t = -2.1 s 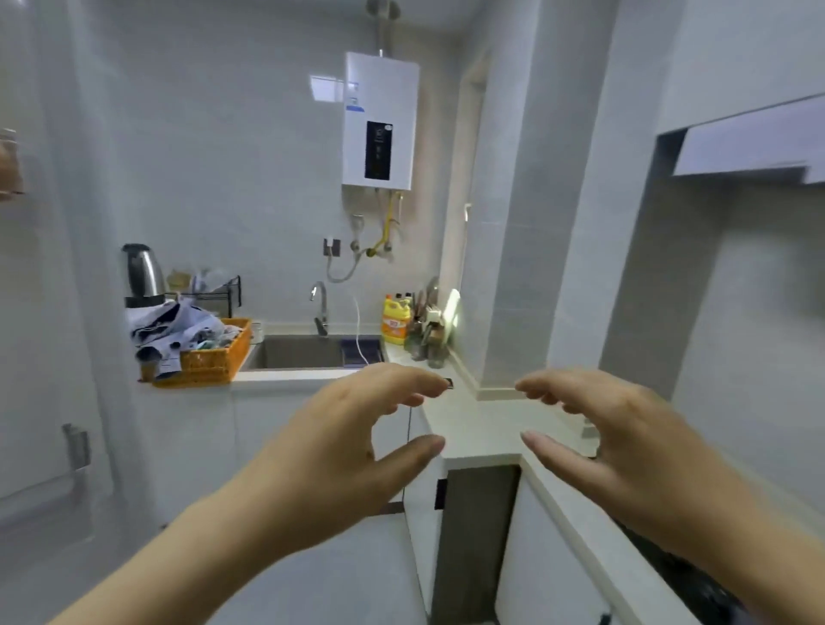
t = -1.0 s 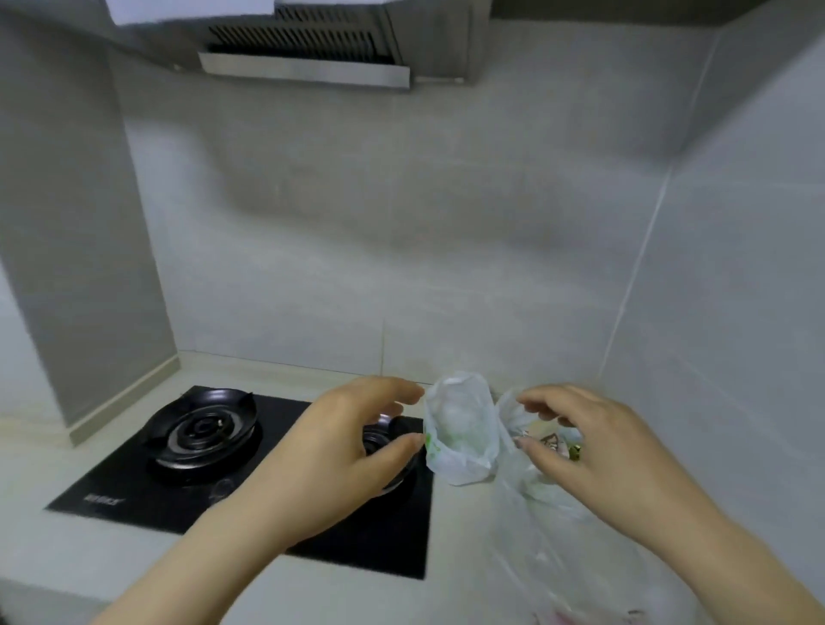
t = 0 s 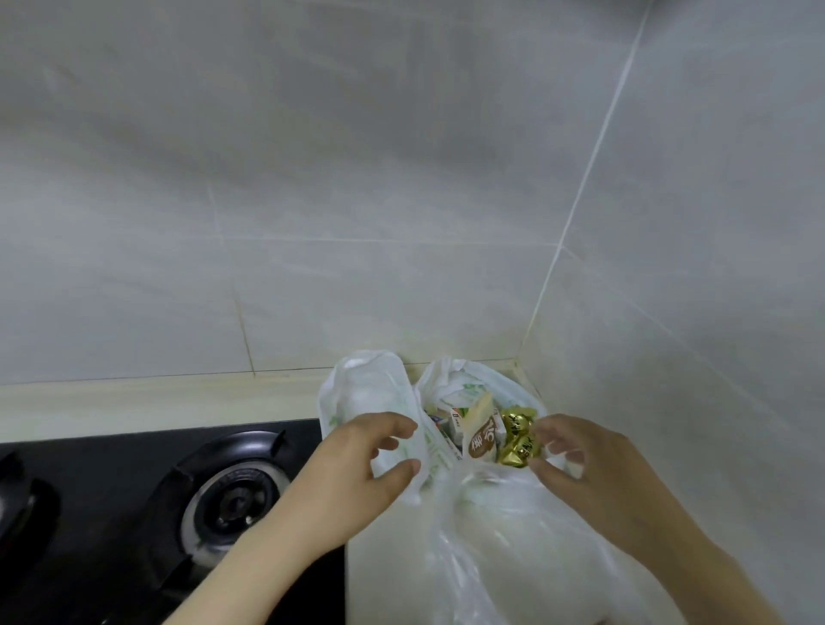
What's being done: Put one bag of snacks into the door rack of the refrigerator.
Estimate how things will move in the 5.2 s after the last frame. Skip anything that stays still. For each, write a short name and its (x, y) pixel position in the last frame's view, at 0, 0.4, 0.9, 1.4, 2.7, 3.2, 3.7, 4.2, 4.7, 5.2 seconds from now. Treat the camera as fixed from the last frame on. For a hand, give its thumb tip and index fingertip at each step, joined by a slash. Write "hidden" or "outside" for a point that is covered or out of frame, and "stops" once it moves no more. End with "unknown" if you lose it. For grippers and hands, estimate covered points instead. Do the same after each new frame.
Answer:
cream and brown snack bag: (481, 433) (481, 433) (481, 433) (484, 431) (474, 436) (461, 383) (381, 326) (181, 345) hidden hidden
gold foil package: (518, 448) (518, 448) (518, 448) (518, 448) (512, 453) (519, 392) (474, 326) (335, 310) hidden hidden
left hand: (419, 458)/(424, 426) (434, 429)/(435, 406) (467, 425)/(458, 404) (486, 419)/(478, 409) (464, 419)/(456, 430) (456, 367)/(446, 388) (349, 309)/(359, 325) (104, 337)/(142, 348) unknown
right hand: (529, 469)/(526, 436) (521, 441)/(516, 416) (534, 437)/(530, 422) (533, 440)/(531, 427) (502, 455)/(523, 429) (502, 400)/(527, 375) (450, 342)/(486, 304) (311, 339)/(345, 274) unknown

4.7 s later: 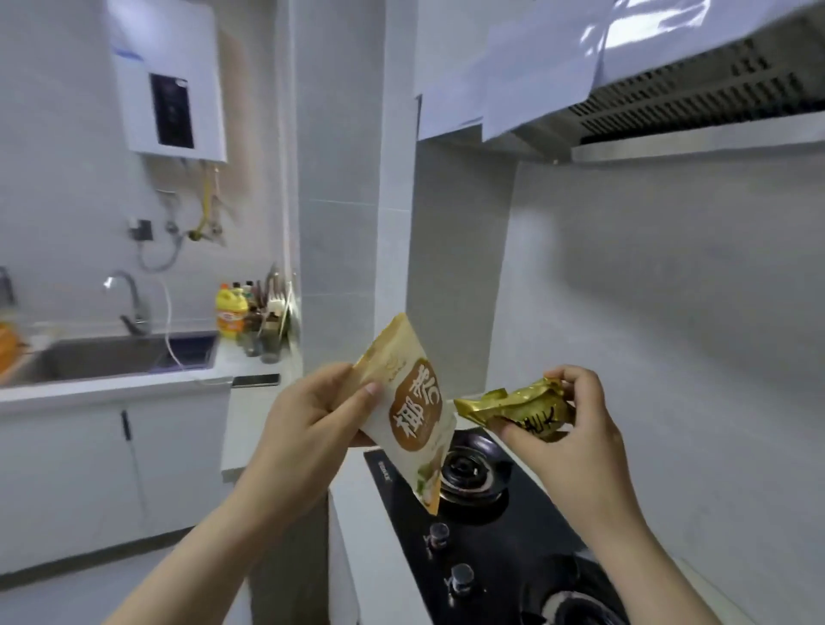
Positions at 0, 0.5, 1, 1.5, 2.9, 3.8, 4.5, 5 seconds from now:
cream and brown snack bag: (410, 410) outside hidden hidden hidden hidden hidden hidden
gold foil package: (522, 408) outside hidden hidden hidden hidden hidden outside
left hand: (376, 384)/(391, 385) outside unknown
right hand: (489, 421)/(542, 376) outside unknown

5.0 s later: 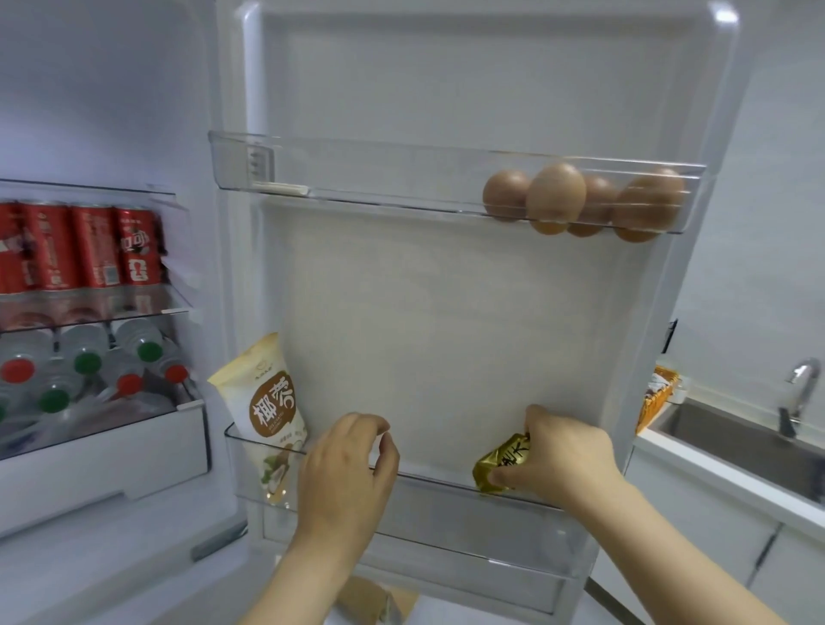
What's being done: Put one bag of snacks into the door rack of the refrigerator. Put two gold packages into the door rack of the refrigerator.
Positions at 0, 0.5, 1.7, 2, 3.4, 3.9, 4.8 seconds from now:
gold foil package: (504, 463) (514, 498) (695, 611) hidden hidden hidden hidden
left hand: (385, 442)/(388, 437) (385, 443)/(386, 446) outside unknown
right hand: (484, 467)/(528, 435) (487, 469)/(522, 457) unknown

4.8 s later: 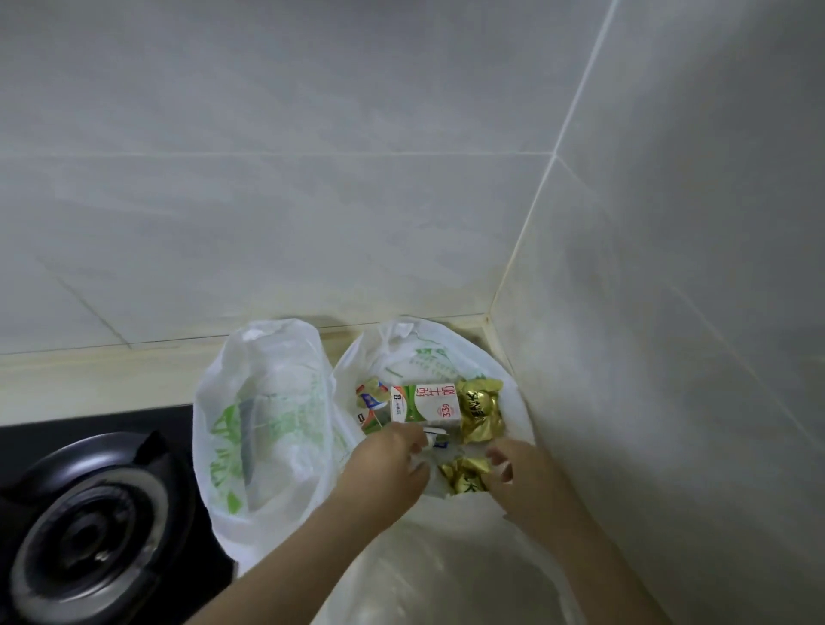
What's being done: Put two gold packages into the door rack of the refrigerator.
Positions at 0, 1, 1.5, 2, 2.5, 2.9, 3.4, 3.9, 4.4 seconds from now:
gold foil package: (464, 474) (475, 481) (444, 453) (404, 433) (392, 423) (350, 399) outside hidden hidden
gold foil package: (480, 408) (480, 408) (480, 408) (467, 402) (484, 411) (481, 363) (325, 329) hidden hidden
left hand: (424, 452)/(427, 439) (489, 501)/(467, 466) (462, 467)/(445, 443) (423, 437)/(401, 411) (411, 428)/(390, 408) (379, 403)/(347, 382) (80, 405)/outside unknown
right hand: (484, 467)/(482, 458) (499, 528)/(497, 484) (481, 445)/(485, 428) (465, 410)/(468, 373) (482, 414)/(490, 381) (471, 374)/(489, 325) (305, 360)/(313, 253) unknown

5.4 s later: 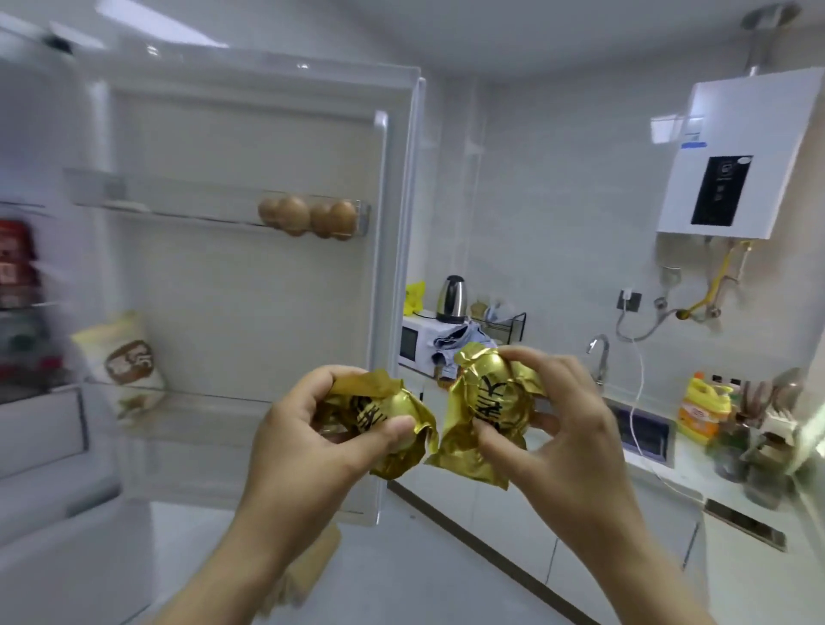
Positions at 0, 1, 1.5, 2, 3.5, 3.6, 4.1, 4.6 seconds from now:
gold foil package: (378, 419) (211, 343) (232, 367) (238, 374) (273, 416) (273, 416) (260, 415) hidden
gold foil package: (487, 410) (288, 333) (280, 367) (273, 397) (273, 381) stops
left hand: (415, 432)/(388, 387) (231, 346)/(210, 325) (250, 371)/(233, 355) (255, 375)/(237, 364) (273, 401)/(277, 403) (274, 401)/(280, 404) (276, 383)/(286, 378) (284, 380)/(293, 373)
right hand: (476, 430)/(492, 355) (300, 352)/(305, 307) (291, 390)/(295, 352) (289, 393)/(290, 406) (306, 370)/(317, 390) (308, 364)/(320, 391) (308, 371)/(326, 394) (313, 386)/(313, 401)

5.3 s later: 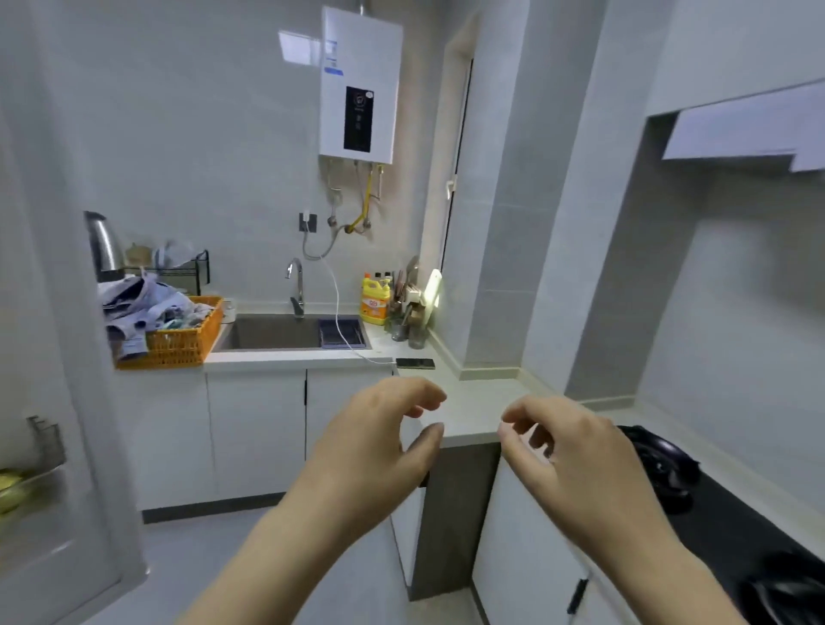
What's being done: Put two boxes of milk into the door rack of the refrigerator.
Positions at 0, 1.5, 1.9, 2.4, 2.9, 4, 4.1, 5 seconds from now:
left hand: (448, 417)/(456, 384) outside outside outside outside outside outside outside
right hand: (496, 430)/(497, 434) outside outside outside outside outside outside outside

